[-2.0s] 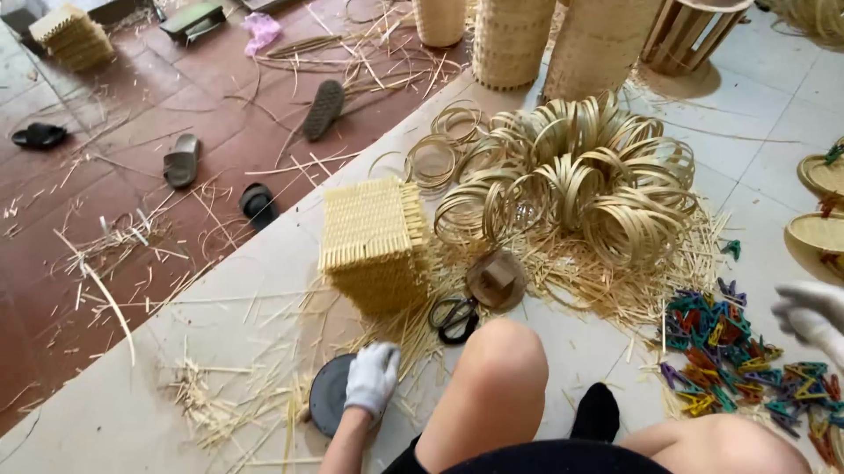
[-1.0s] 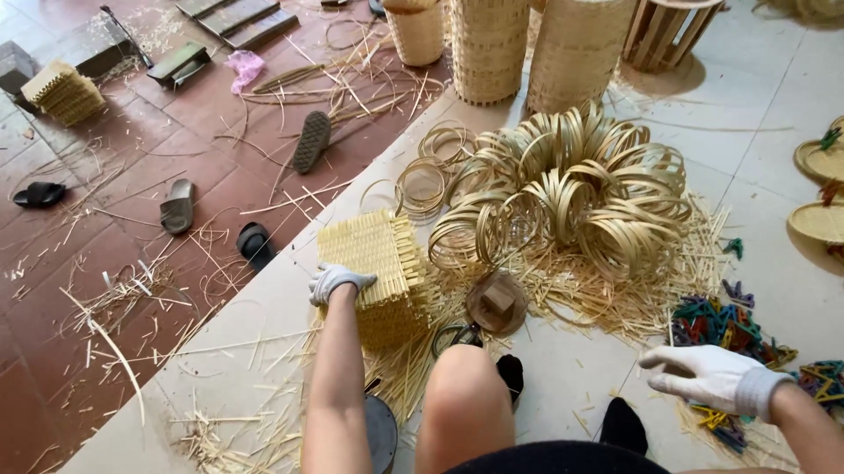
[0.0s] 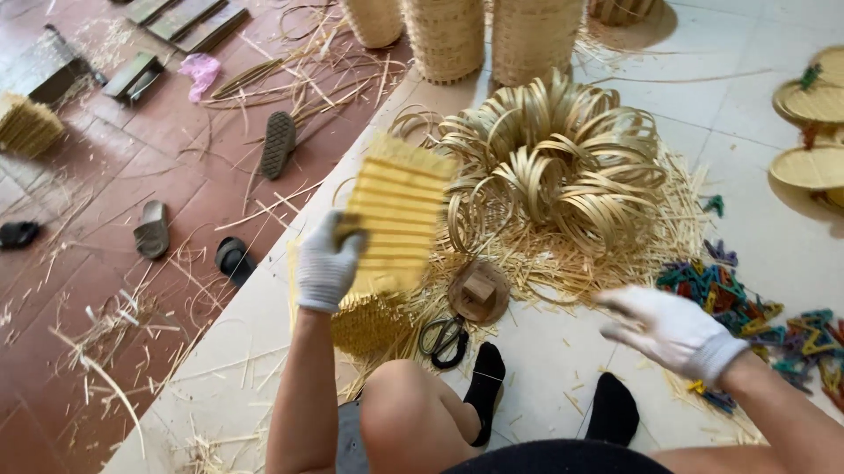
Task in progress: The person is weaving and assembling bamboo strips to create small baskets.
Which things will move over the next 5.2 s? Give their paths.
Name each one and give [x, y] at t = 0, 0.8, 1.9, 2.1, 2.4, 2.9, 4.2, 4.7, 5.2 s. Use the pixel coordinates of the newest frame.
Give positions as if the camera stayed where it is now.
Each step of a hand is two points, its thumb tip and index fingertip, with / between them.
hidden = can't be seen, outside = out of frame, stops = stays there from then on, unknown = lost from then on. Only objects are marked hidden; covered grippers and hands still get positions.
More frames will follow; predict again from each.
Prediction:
square woven bamboo mat: [393, 215] [596, 228] [584, 271] [577, 281] [578, 273] [582, 240] [618, 221] [565, 199] [581, 175]
left hand: [359, 236]/[359, 217] [552, 233]/[555, 207] [557, 237]/[556, 227] [556, 247]/[547, 233] [547, 262]/[535, 240] [539, 202]/[535, 193] [519, 212]/[499, 190] [529, 222]/[540, 212] [539, 212]/[550, 204]
right hand: [603, 332]/[594, 296] [621, 256]/[611, 231] [581, 281]/[573, 256] [585, 281]/[573, 247] [596, 294]/[564, 243] [625, 239]/[612, 223] [656, 242]/[641, 212] [680, 227]/[715, 206] [614, 253]/[625, 241]

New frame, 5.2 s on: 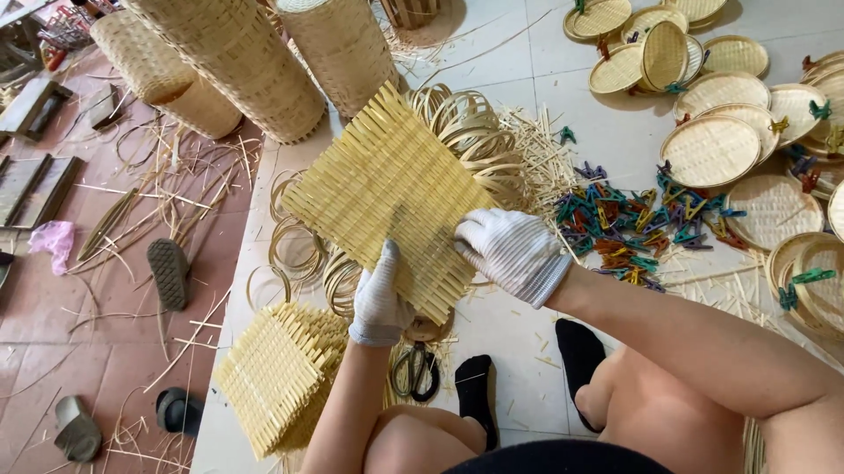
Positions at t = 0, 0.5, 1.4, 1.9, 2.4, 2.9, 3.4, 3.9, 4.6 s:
square woven bamboo mat: [393, 201] [387, 206] [388, 213] [496, 160] [508, 359] [506, 368] [507, 373] [506, 369] [511, 355]
round wooden mold with block handle: [433, 324] [433, 324] [433, 324] [433, 324] [428, 301] [507, 338] [507, 344] [504, 341] [509, 356]
left hand: [387, 245]/[403, 229] [391, 249]/[405, 224] [360, 252]/[391, 232] [380, 227]/[382, 202] [440, 325]/[417, 298] [514, 364]/[501, 321] [517, 367]/[504, 322] [515, 364]/[502, 319] [473, 336]/[457, 310]
right hand: [458, 249]/[462, 234] [464, 233]/[466, 220] [480, 228]/[486, 205] [562, 165]/[550, 145] [537, 341]/[526, 336] [546, 358]/[538, 356] [546, 360]/[539, 359] [541, 357]/[537, 358] [531, 350]/[523, 340]

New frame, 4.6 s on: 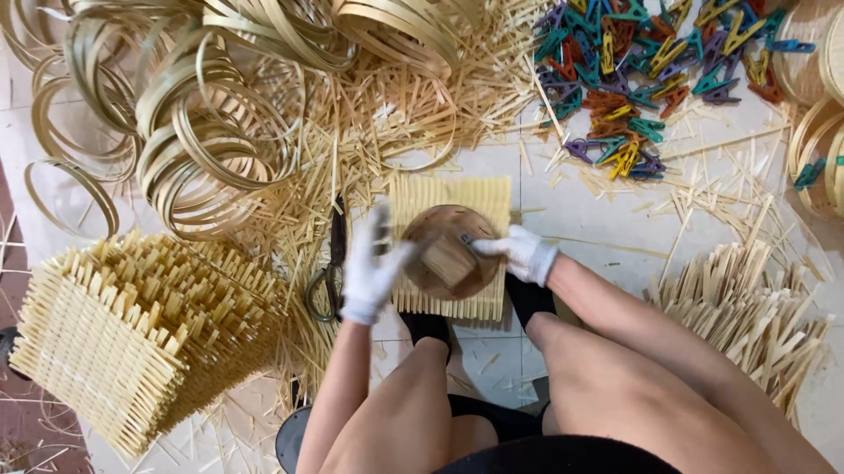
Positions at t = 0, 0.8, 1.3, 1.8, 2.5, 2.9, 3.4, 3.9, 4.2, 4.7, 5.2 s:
square woven bamboo mat: [451, 248] [457, 236] [455, 222] [453, 228] [450, 228] [451, 229] [460, 238] stops
left hand: [405, 248]/[378, 208] [444, 276]/[453, 243] [440, 279]/[453, 235] [437, 284]/[455, 245] [440, 288]/[453, 243] [437, 280]/[452, 245] [438, 236]/[411, 184] [433, 225]/[412, 192] [431, 224]/[411, 191] [433, 228]/[407, 190] [432, 230]/[423, 204]
right hand: [476, 243]/[465, 225] [506, 262]/[471, 246] [491, 278]/[470, 226] [490, 276]/[468, 230] [490, 275]/[466, 229] [481, 253]/[461, 223] [478, 243]/[459, 170] [479, 240]/[458, 176] [477, 243]/[460, 182] [478, 244]/[471, 176] [479, 242]/[476, 196]

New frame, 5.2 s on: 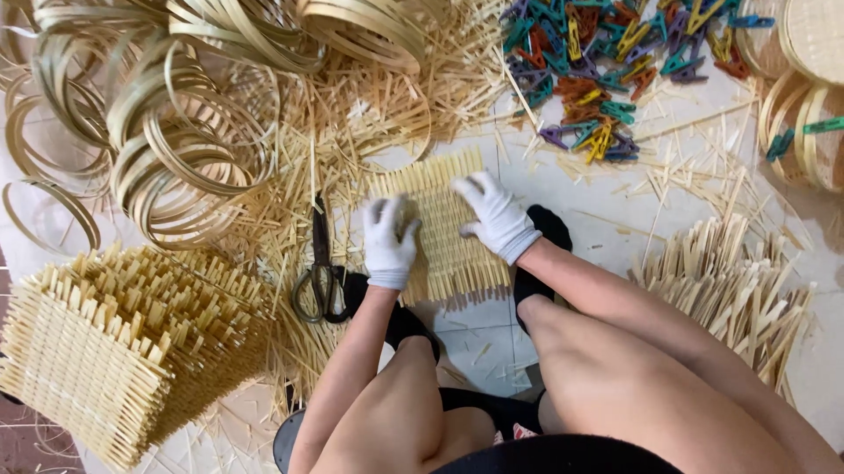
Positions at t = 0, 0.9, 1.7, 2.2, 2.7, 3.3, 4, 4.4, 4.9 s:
square woven bamboo mat: [442, 226] [440, 215] [443, 222] [449, 231] [445, 219] [454, 225] [441, 211] [437, 205] [437, 205]
thin bamboo ring: [389, 132] [389, 132] [389, 132] [389, 132] [389, 132] [371, 150] [220, 235] [451, 248] [435, 197]
left hand: [414, 225]/[403, 199] [454, 273]/[446, 226] [437, 262]/[437, 227] [416, 241]/[408, 214] [417, 239]/[395, 229] [348, 147]/[331, 146] [173, 236]/[147, 214] [394, 221]/[413, 185] [384, 210]/[373, 184]
right hand: [463, 234]/[457, 188] [449, 260]/[441, 210] [461, 224]/[477, 196] [477, 223]/[490, 208] [474, 219]/[471, 200] [482, 219]/[477, 204] [479, 201]/[485, 177] [478, 208]/[470, 193] [480, 194]/[489, 178]

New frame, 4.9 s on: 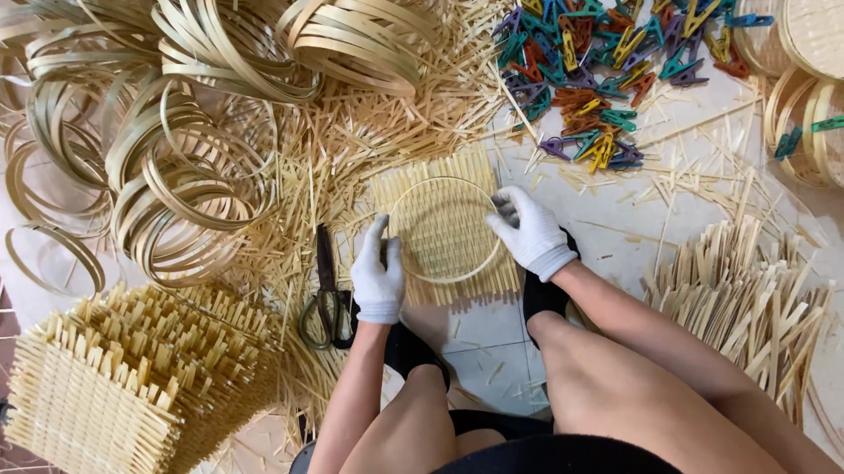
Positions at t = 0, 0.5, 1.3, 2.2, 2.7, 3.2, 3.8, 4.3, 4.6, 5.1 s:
square woven bamboo mat: [446, 228] [446, 228] [449, 231] [458, 260] [457, 261] [459, 263] [454, 255] [452, 250] [452, 253] [455, 272]
thin bamboo ring: [444, 230] [448, 233] [451, 235] [459, 264] [457, 266] [459, 269] [453, 258] [451, 253] [451, 256] [456, 277]
left hand: [394, 240]/[382, 215] [402, 244]/[391, 220] [404, 244]/[390, 213] [419, 274]/[410, 245] [426, 235]/[425, 217] [428, 229]/[429, 217] [420, 211]/[423, 205] [411, 222]/[413, 214] [413, 220]/[415, 214] [478, 310]/[488, 318]
right hand: [489, 218]/[497, 201] [491, 217]/[493, 199] [488, 219]/[486, 192] [500, 242]/[496, 219] [473, 216]/[458, 209] [461, 223]/[454, 208] [436, 199]/[445, 207] [437, 201]/[447, 206] [438, 198]/[447, 202] [388, 270]/[414, 258]

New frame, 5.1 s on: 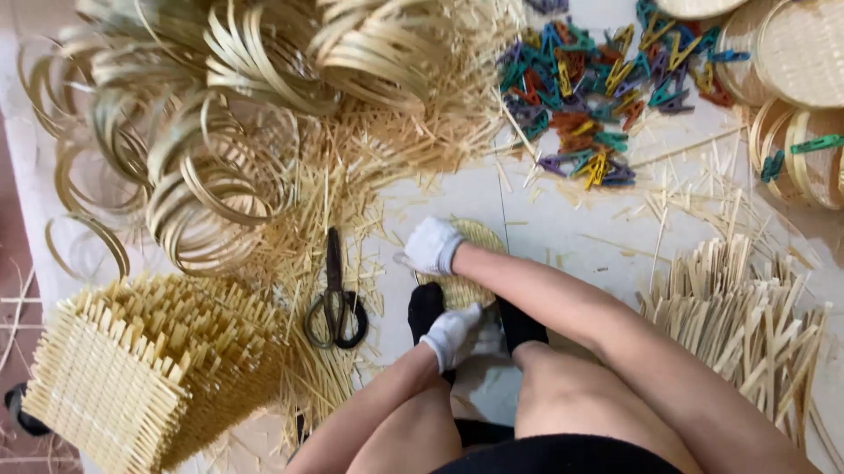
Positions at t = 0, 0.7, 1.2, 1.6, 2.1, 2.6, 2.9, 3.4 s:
square woven bamboo mat: [462, 267] [474, 256] [461, 256] [461, 256] [461, 256] [447, 224] [436, 221] [449, 196]
thin bamboo ring: [462, 267] [474, 260] [461, 256] [461, 256] [461, 256] [447, 224] [436, 224] [449, 202]
left hand: [483, 306]/[492, 315] [439, 229]/[437, 227] [434, 224]/[414, 211] [429, 219]/[429, 224] [425, 233]/[429, 227] [421, 256]/[412, 237] [429, 247]/[414, 210] [422, 219]/[421, 203]
right hand: [397, 261]/[422, 252] [512, 228]/[515, 231] [449, 211]/[455, 203] [442, 203]/[450, 211] [450, 199]/[457, 209] [488, 179]/[480, 182] [451, 232]/[445, 206] [475, 193]/[474, 177]

